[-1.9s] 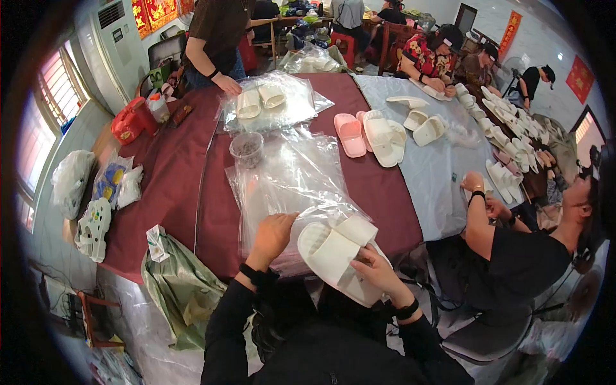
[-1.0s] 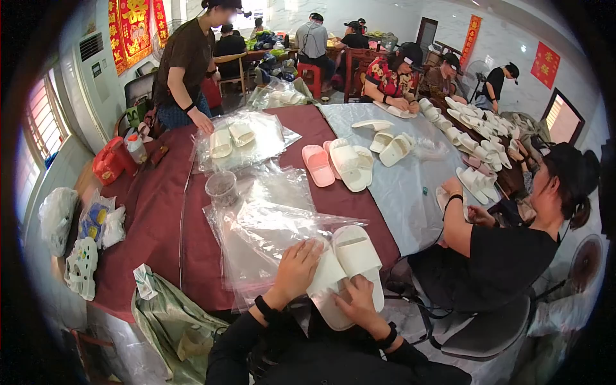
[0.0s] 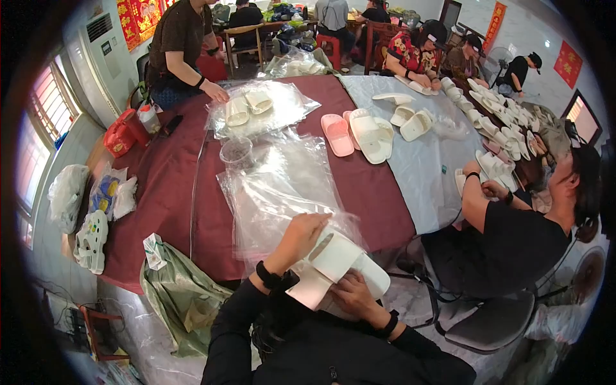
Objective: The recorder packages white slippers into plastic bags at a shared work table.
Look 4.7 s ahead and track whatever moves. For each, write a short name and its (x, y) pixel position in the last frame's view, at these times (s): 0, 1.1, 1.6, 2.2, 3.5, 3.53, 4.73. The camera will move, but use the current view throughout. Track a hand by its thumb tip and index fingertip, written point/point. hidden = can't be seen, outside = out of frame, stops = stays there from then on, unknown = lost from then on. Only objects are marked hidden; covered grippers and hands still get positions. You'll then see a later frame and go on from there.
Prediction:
pair of white slippers: (337, 272) (338, 240) (344, 227) (341, 222) (324, 232) (323, 232) (334, 223)
clear plastic bag: (296, 218) (313, 210) (321, 201) (317, 194) (306, 205) (305, 204) (317, 202)
left hand: (325, 225)/(329, 215) (332, 258)/(347, 243) (332, 267)/(352, 258) (310, 242)/(302, 221) (291, 241)/(279, 224) (294, 242)/(281, 223) (298, 241)/(296, 223)
right hand: (335, 292)/(333, 286) (334, 264)/(338, 250) (335, 252)/(345, 238) (328, 239)/(341, 228) (303, 246)/(320, 232) (304, 245)/(321, 232) (318, 231)/(334, 222)

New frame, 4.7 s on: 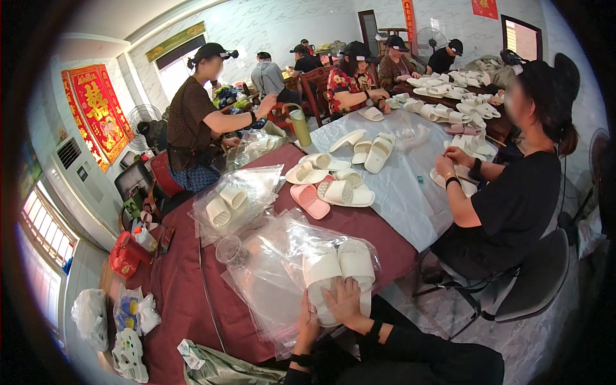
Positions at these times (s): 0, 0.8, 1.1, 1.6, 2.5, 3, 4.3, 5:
pair of white slippers: (338, 279) (321, 287) (324, 286) (312, 290) (316, 292) (322, 293) (311, 293) (320, 291)
clear plastic bag: (316, 268) (313, 279) (317, 278) (305, 281) (310, 282) (316, 280) (310, 283) (318, 282)
left hand: (313, 307)/(306, 292) (291, 308)/(290, 305) (293, 306)/(294, 303) (291, 313)/(290, 306) (289, 310)/(290, 301) (290, 306)/(298, 298) (290, 311)/(293, 307) (293, 310)/(292, 302)
right hand: (325, 292)/(337, 279) (351, 299)/(356, 285) (358, 280)/(362, 271) (350, 289)/(347, 285) (358, 286)/(355, 288) (365, 283)/(361, 285) (356, 299)/(355, 298) (357, 295)/(360, 294)

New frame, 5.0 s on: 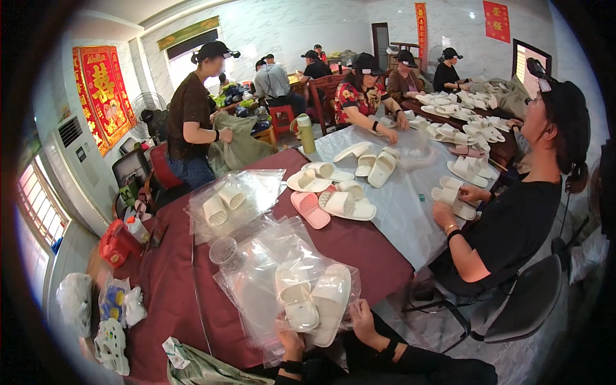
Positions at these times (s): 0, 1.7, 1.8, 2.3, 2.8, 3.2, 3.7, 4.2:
pair of white slippers: (313, 300) (315, 295) (314, 296) (309, 292) (303, 288) (305, 288) (318, 278) (322, 274)
clear plastic bag: (312, 292) (316, 283) (315, 283) (309, 281) (305, 278) (306, 277) (318, 273) (322, 274)
left hand: (283, 317)/(282, 309) (293, 317)/(295, 314) (292, 317)/(294, 313) (289, 319)/(286, 312) (317, 326)/(295, 308) (319, 328)/(297, 307) (337, 309)/(328, 303) (350, 297)/(342, 298)
right hand: (350, 308)/(353, 306) (340, 320)/(348, 291) (341, 314)/(345, 293) (341, 292)/(341, 292) (339, 290)/(339, 292) (337, 297)/(338, 293) (340, 312)/(339, 306) (351, 309)/(350, 309)

